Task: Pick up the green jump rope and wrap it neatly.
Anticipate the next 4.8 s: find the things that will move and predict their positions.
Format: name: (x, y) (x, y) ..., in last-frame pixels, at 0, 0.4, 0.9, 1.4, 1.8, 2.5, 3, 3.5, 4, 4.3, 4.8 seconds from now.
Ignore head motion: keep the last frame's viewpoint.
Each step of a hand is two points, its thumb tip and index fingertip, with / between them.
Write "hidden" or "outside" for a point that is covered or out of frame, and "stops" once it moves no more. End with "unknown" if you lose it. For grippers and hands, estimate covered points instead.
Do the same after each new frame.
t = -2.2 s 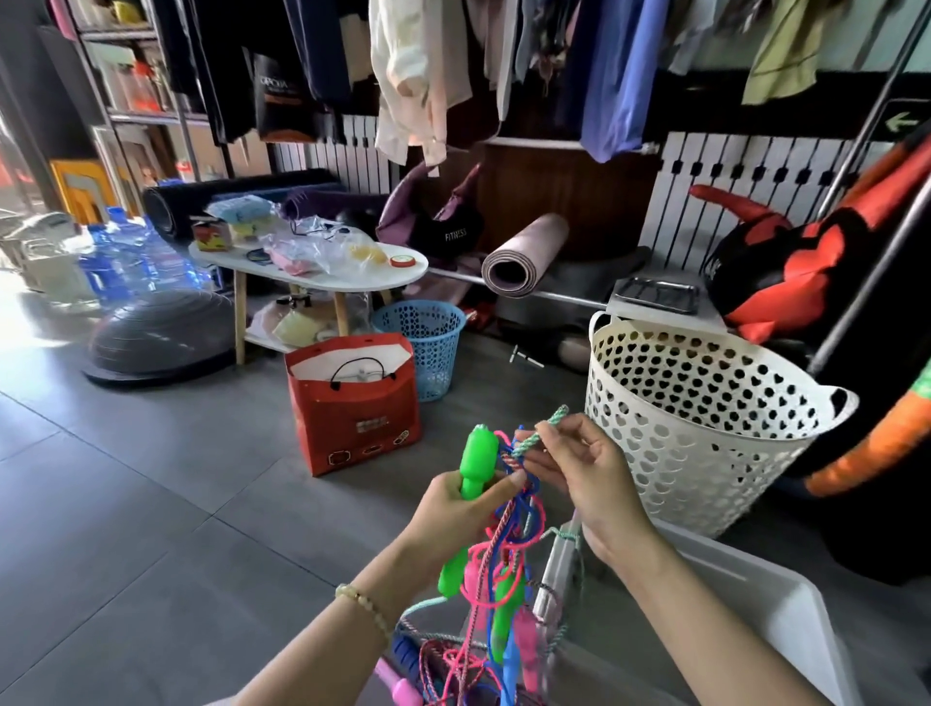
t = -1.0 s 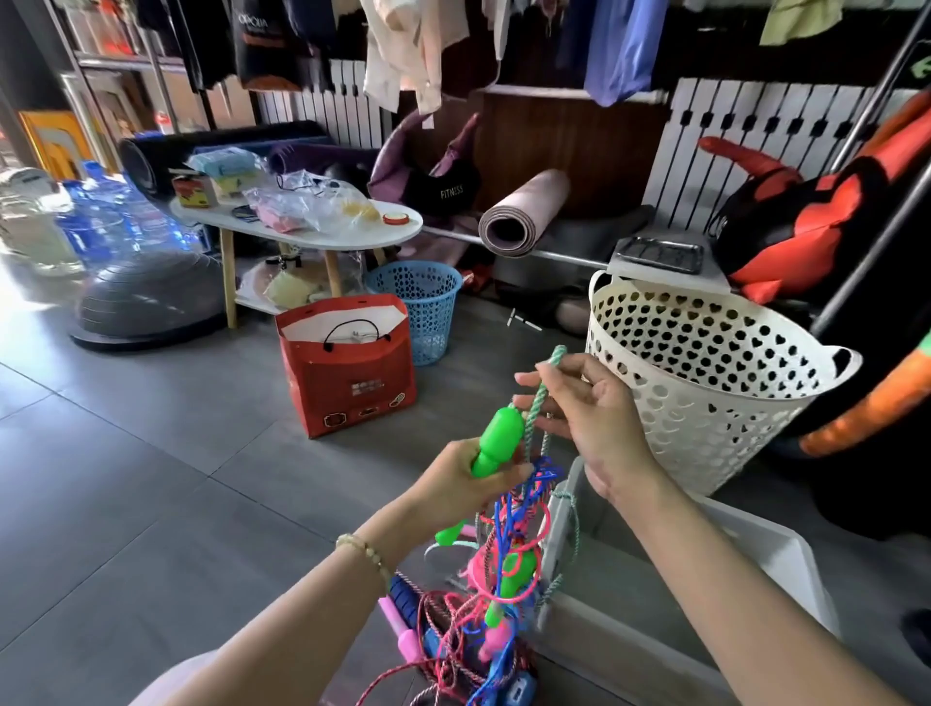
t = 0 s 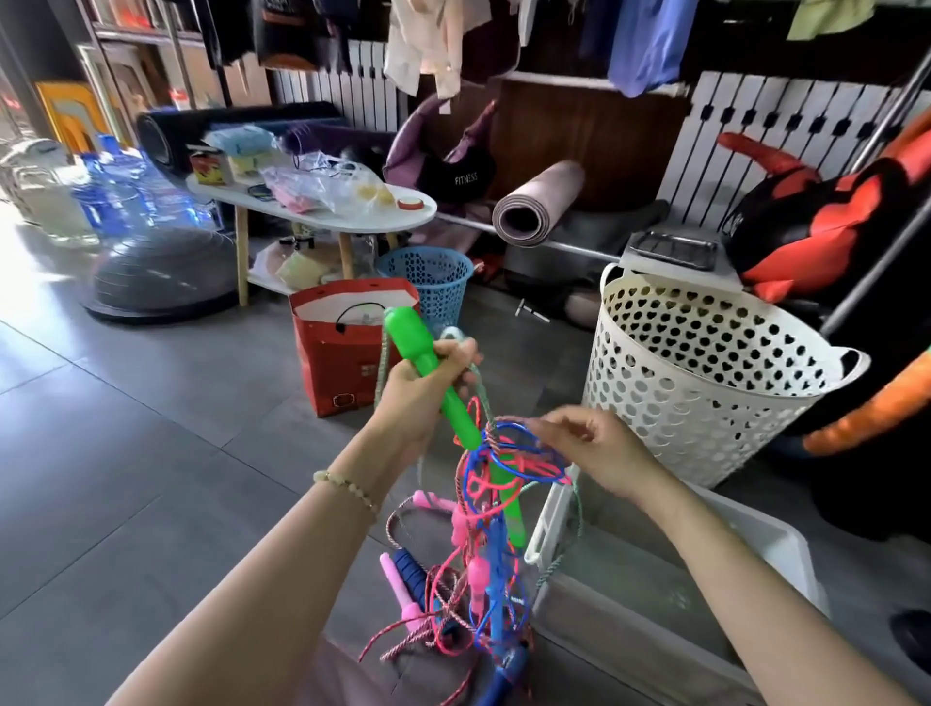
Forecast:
green jump rope: (441, 387) (449, 382) (470, 427) (423, 394) (414, 401) (466, 421) (459, 427) (463, 420) (458, 408) (461, 405) (497, 425)
tangled bunch of pink and blue jump ropes: (473, 560) (463, 572) (471, 569) (464, 554) (457, 552) (465, 569) (468, 576) (462, 570) (460, 571) (461, 571) (467, 599)
left hand: (471, 346)/(466, 351) (494, 356)/(495, 360) (520, 453)/(494, 455) (472, 380)/(462, 399) (450, 388)/(440, 403) (510, 421)/(489, 436) (503, 398)/(501, 428) (501, 385)/(505, 407) (490, 379)/(503, 406) (482, 379)/(487, 401) (520, 381)/(534, 417)
right hand: (520, 422)/(530, 440) (483, 443)/(482, 445) (515, 386)/(512, 392) (542, 374)/(537, 383) (520, 377)/(519, 385) (532, 360)/(526, 370) (547, 357)/(541, 366) (540, 362)/(541, 371) (488, 408)/(501, 384) (528, 365)/(531, 358) (541, 364)/(525, 373)

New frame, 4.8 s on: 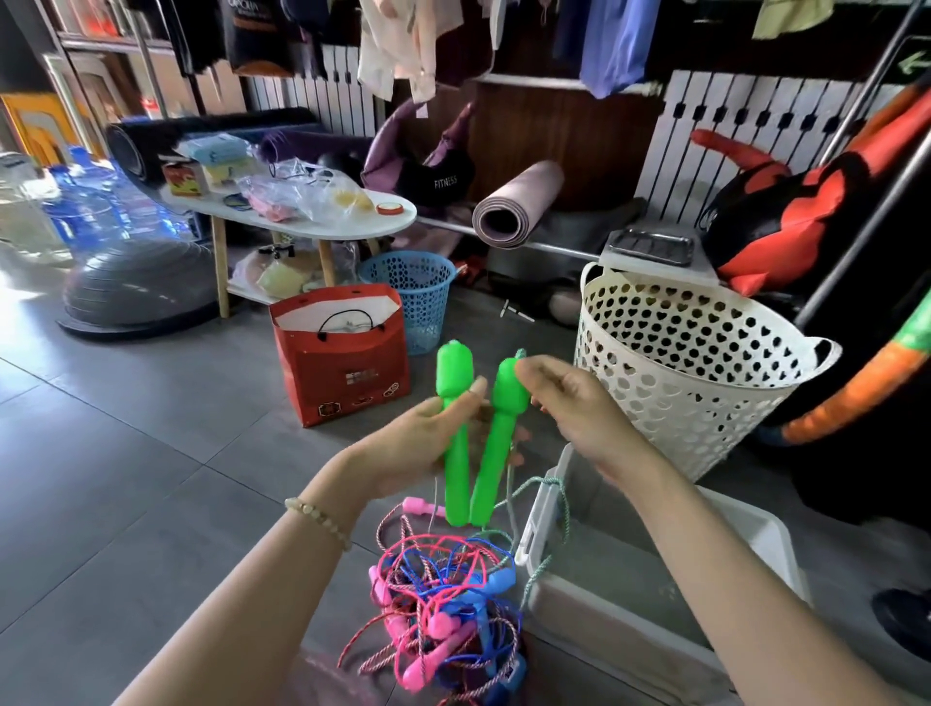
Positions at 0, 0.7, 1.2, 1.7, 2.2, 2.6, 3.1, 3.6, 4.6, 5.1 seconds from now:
green jump rope: (476, 431) (456, 418) (409, 151) outside outside (592, 444) (644, 471) (638, 441) (608, 397) (547, 374)
left hand: (496, 386)/(512, 420) (495, 412)/(498, 421) (451, 118)/(466, 134) outside outside (650, 432)/(663, 443) (682, 474)/(698, 477) (668, 481)/(662, 464) (622, 413)/(632, 426) (564, 379)/(577, 390)
right hand: (517, 368)/(501, 378) (483, 403)/(481, 375) (571, 24)/(610, 8) unknown

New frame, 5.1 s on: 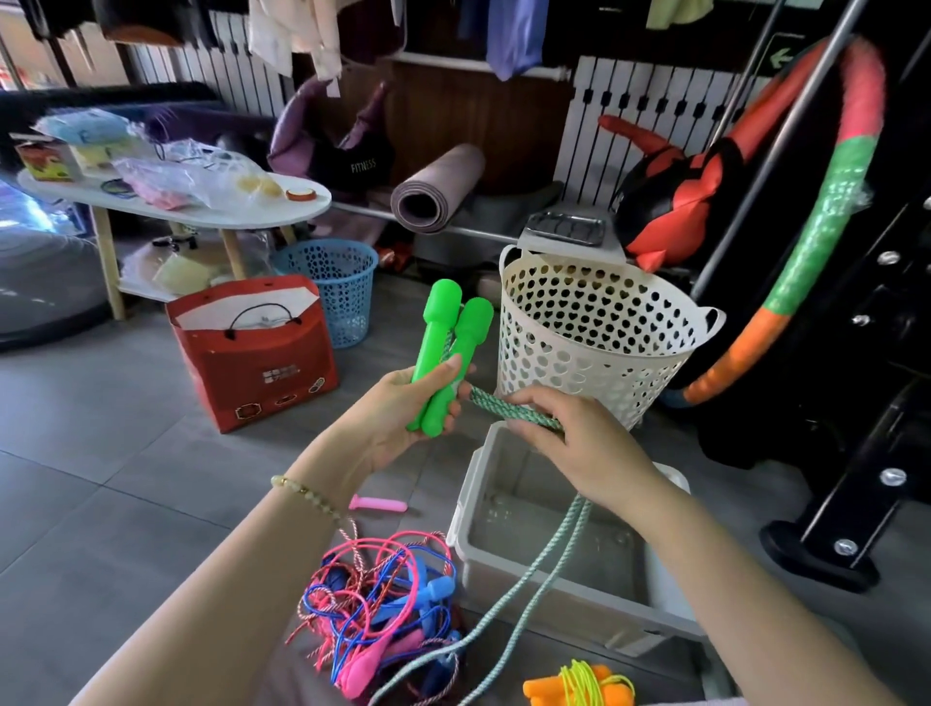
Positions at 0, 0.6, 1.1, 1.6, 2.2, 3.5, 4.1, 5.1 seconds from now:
green jump rope: (447, 358) (506, 481) (527, 502) (486, 418) (458, 394) (500, 493) (521, 514) (473, 392)
left hand: (463, 361)/(478, 371) (519, 508)/(485, 516) (530, 520)/(492, 520) (491, 416)/(481, 465) (473, 377)/(465, 423) (515, 496)/(476, 489) (528, 523)/(488, 495) (471, 364)/(489, 391)
right hand: (509, 419)/(500, 402) (499, 433)/(512, 427) (523, 386)/(483, 444) (507, 446)/(490, 418) (498, 429)/(495, 394) (517, 482)/(512, 476) (517, 453)/(510, 465) (502, 432)/(493, 409)

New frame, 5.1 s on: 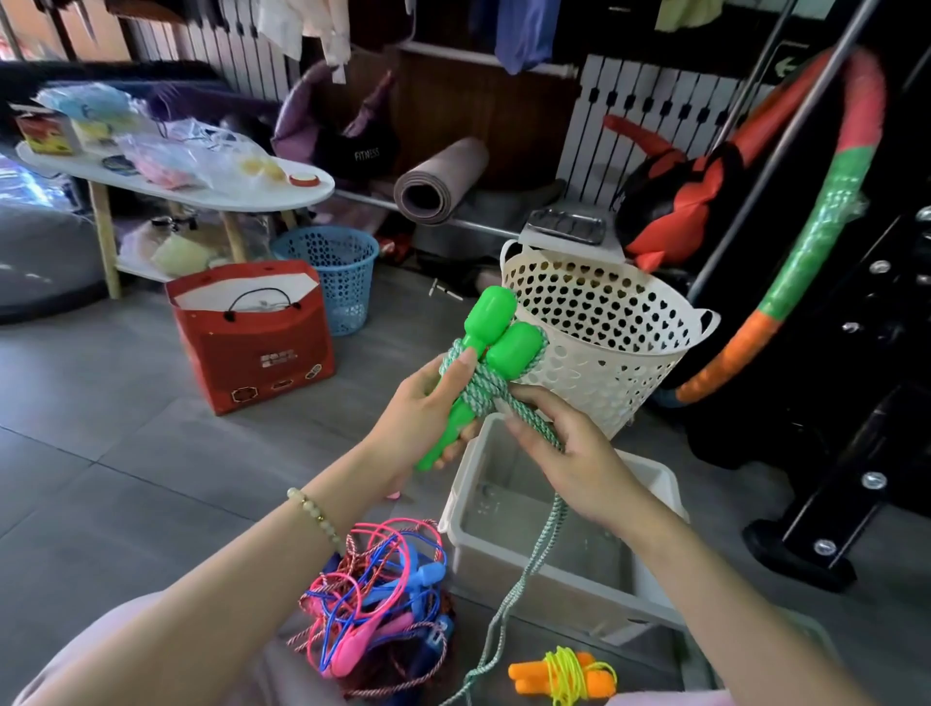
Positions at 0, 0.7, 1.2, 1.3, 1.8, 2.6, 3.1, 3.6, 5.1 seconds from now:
green jump rope: (474, 376) (439, 365) (469, 390) (486, 394) (490, 464) (515, 516) (493, 429) (469, 384) (477, 464)
left hand: (473, 348)/(490, 375) (445, 340)/(443, 375) (483, 378)/(460, 394) (502, 387)/(480, 398) (502, 478)/(466, 452) (521, 530)/(481, 508) (492, 403)/(489, 444) (458, 349)/(479, 396) (498, 465)/(469, 469)
right hand: (501, 415)/(493, 394) (498, 437)/(494, 400) (503, 406)/(499, 446) (530, 378)/(523, 415) (502, 454)/(518, 438) (520, 468)/(541, 486) (567, 358)/(473, 408) (501, 422)/(493, 404) (485, 454)/(502, 440)

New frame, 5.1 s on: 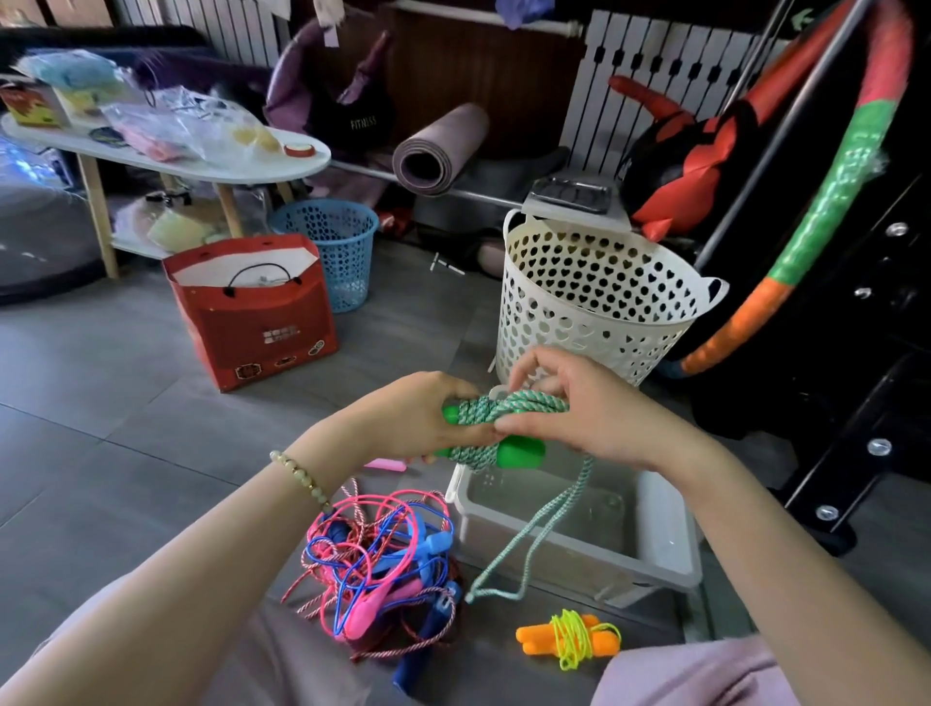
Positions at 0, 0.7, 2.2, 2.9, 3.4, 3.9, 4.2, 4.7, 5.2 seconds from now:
green jump rope: (486, 431) (509, 440) (470, 389) (599, 457) (699, 505) (654, 436) (621, 429) (568, 356) (565, 373)
left hand: (507, 431)/(477, 436) (518, 417)/(489, 451) (484, 359)/(469, 390) (605, 403)/(579, 456) (736, 504)/(702, 504) (647, 406)/(639, 438) (622, 382)/(605, 442) (548, 320)/(566, 379) (554, 337)/(559, 374)
right hand: (494, 420)/(512, 406) (558, 341)/(485, 396) (504, 412)/(498, 396) (614, 414)/(625, 413) (688, 451)/(705, 451) (765, 377)/(632, 385) (710, 415)/(628, 438) (594, 428)/(586, 388) (593, 441)/(585, 448)

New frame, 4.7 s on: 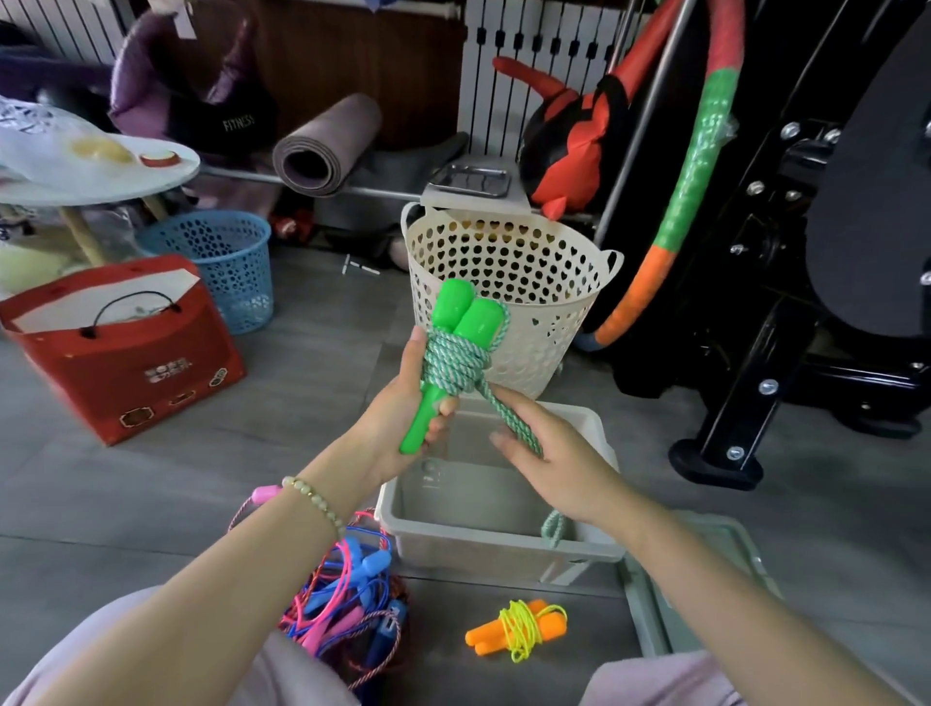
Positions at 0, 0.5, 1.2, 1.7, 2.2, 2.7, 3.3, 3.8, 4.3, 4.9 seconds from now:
green jump rope: (452, 360) (455, 377) (490, 449) (490, 490) (472, 464) (476, 408) (466, 378) (482, 401) (484, 389) (474, 385)
left hand: (424, 326)/(454, 384) (438, 341)/(451, 378) (515, 440)/(507, 425) (518, 472)/(506, 481) (483, 436)/(494, 432) (471, 373)/(481, 393) (447, 339)/(469, 381) (476, 364)/(511, 407) (484, 387)/(508, 393) (484, 359)/(480, 377)
right hand: (488, 430)/(477, 389) (490, 444)/(486, 451) (506, 390)/(509, 429) (534, 396)/(508, 388) (491, 431)/(476, 385) (492, 398)/(475, 390) (493, 386)/(500, 361) (521, 353)/(546, 357) (516, 355)/(498, 338) (499, 371)/(495, 369)

